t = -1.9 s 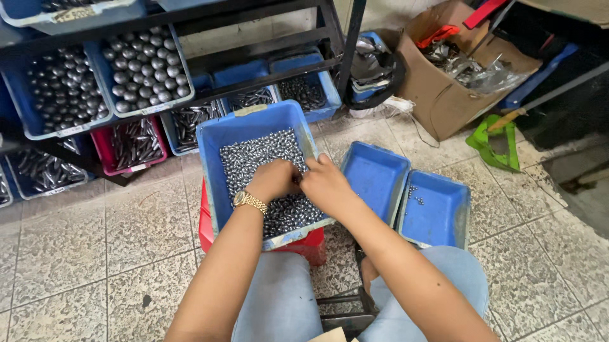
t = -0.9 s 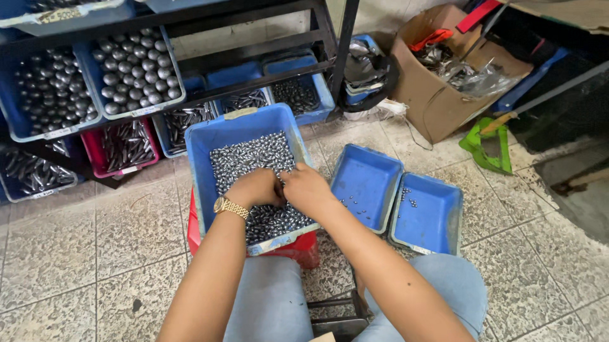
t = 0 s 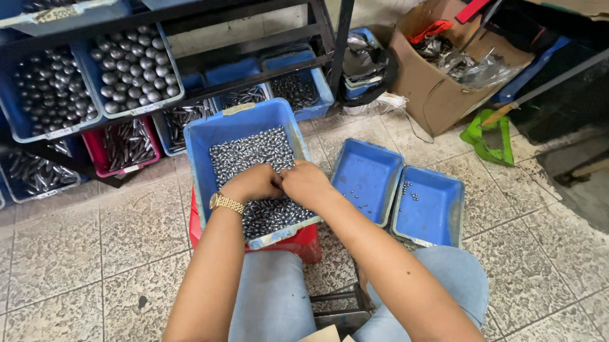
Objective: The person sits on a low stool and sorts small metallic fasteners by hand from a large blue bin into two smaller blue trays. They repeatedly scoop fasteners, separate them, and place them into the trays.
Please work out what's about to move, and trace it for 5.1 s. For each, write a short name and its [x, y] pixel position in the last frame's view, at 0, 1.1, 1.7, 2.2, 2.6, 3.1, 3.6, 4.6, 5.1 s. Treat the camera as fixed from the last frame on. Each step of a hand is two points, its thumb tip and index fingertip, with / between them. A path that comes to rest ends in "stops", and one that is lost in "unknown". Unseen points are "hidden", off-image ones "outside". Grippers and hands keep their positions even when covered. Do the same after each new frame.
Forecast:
small bunch of metal beads: [274, 158] hidden [328, 162] [458, 176] [463, 191] [465, 194] [466, 193] [457, 189] hidden
left hand: [285, 195]/[286, 192] [275, 164]/[276, 159] [282, 163]/[288, 152] [281, 156]/[284, 145] [282, 156]/[282, 144] [286, 155]/[286, 147] [295, 156]/[291, 149] [370, 159]/[373, 155] [335, 153]/[341, 147]
right hand: [288, 180]/[289, 187] [287, 171]/[281, 164] [320, 162]/[319, 155] [451, 175]/[452, 168] [455, 192]/[454, 188] [461, 195]/[458, 190] [461, 193]/[457, 190] [451, 190]/[449, 186] [438, 179]/[434, 173]

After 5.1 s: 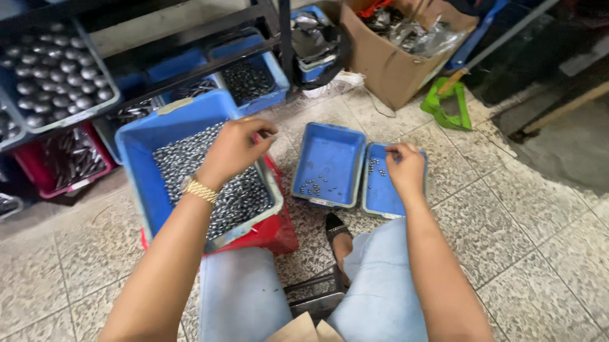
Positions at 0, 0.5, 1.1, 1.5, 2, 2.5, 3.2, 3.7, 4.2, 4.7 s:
left hand: [271, 142]/[277, 134] [228, 191]/[227, 189] [229, 199]/[227, 195] [238, 207]/[232, 201] [239, 202]/[227, 191] [237, 202]/[226, 193] [238, 205]/[233, 197] [247, 212]/[233, 196] [242, 209]/[232, 196] [241, 194]/[243, 185]
right hand: [389, 154]/[385, 148] [232, 181]/[224, 180] [239, 182]/[245, 194] [239, 178]/[240, 185] [236, 174]/[236, 180] [237, 174]/[238, 182] [235, 170]/[237, 175] [235, 170]/[236, 174] [231, 172]/[235, 172] [271, 152]/[265, 139]

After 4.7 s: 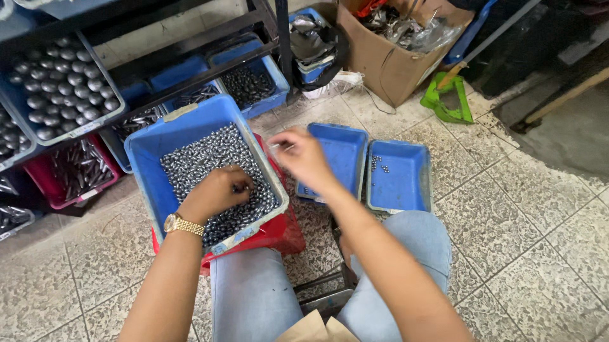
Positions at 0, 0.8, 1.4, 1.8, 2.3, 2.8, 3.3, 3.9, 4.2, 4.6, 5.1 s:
small bunch of metal beads: [284, 146] [346, 148] [375, 146] [420, 153] hidden hidden hidden hidden hidden hidden hidden
left hand: [250, 194]/[251, 185] [293, 155]/[296, 145] [368, 140]/[367, 143] [333, 148]/[339, 140] [253, 158]/[254, 153] [236, 206]/[235, 202] [241, 200]/[234, 196] [233, 199]/[226, 195] [229, 193]/[222, 191] [223, 185]/[221, 182] [235, 182]/[232, 175]
right hand: [278, 151]/[271, 139] [339, 152]/[334, 141] [371, 150]/[373, 139] [414, 155]/[414, 152] [417, 142]/[418, 138] [253, 194]/[245, 198] [253, 185]/[259, 192] [250, 184]/[256, 194] [252, 187]/[258, 197] [249, 190]/[254, 199] [245, 183]/[240, 175]

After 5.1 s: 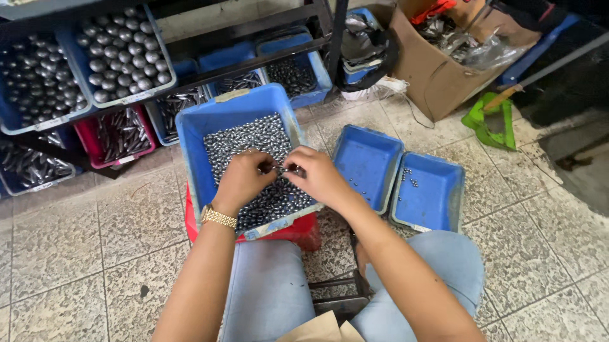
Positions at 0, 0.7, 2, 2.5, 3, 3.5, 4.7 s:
small bunch of metal beads: [288, 169] [453, 168] [468, 175] [463, 174] hidden hidden hidden
left hand: [277, 172]/[273, 165] [368, 169]/[366, 161] [380, 152]/[383, 157] [389, 148]/[390, 149] [311, 152]/[310, 150] [281, 178]/[281, 175] [274, 179]/[272, 174]
right hand: [287, 175]/[284, 167] [439, 161]/[447, 159] [459, 172]/[462, 169] [454, 172]/[457, 168] [404, 166]/[402, 161] [296, 178]/[294, 181] [282, 181]/[284, 191]

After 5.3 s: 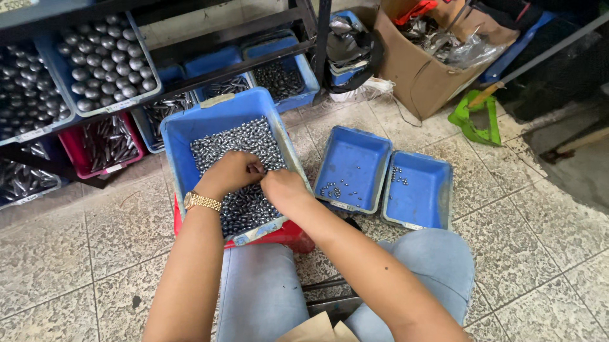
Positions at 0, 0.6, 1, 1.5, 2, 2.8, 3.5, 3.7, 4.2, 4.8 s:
small bunch of metal beads: hidden [292, 166] [358, 164] [397, 165] [402, 161] [407, 163] [475, 187] [474, 187] hidden hidden
left hand: [263, 177]/[262, 172] [280, 171]/[291, 157] [347, 161]/[354, 152] [355, 163]/[353, 157] [355, 160]/[361, 155] [363, 160]/[369, 137] [361, 160]/[368, 150] [361, 159]/[368, 150] [354, 145]/[360, 140] [271, 188]/[272, 186]
right hand: [273, 184]/[275, 192] [287, 164]/[286, 161] [355, 162]/[352, 158] [386, 160]/[386, 155] [393, 157]/[393, 150] [396, 159]/[398, 152] [467, 189]/[468, 182] [465, 186]/[466, 181] [457, 178]/[457, 174] [291, 175]/[285, 171]

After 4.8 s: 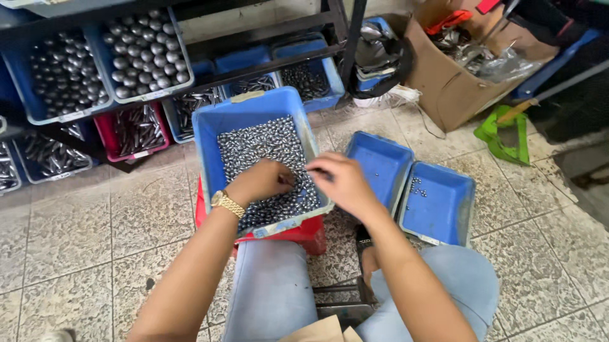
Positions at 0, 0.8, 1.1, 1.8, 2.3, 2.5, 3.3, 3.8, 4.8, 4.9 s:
small bunch of metal beads: hidden hidden hidden hidden [325, 173] [370, 163] [419, 167] [418, 168] [483, 196] [485, 198]
left hand: [290, 185]/[292, 183] [289, 188]/[287, 179] [290, 190]/[285, 177] [290, 185]/[287, 178] [308, 188]/[303, 179] [308, 182]/[303, 177] [316, 152]/[314, 135] [403, 165]/[406, 152] [388, 154]/[396, 146] [389, 154]/[397, 147]
right hand: [313, 174]/[307, 170] [291, 170]/[294, 181] [288, 179]/[295, 182] [295, 186]/[295, 183] [315, 170]/[314, 165] [361, 161]/[358, 153] [407, 162]/[407, 156] [409, 172]/[413, 157] [476, 196]/[475, 191] [479, 198]/[478, 193]

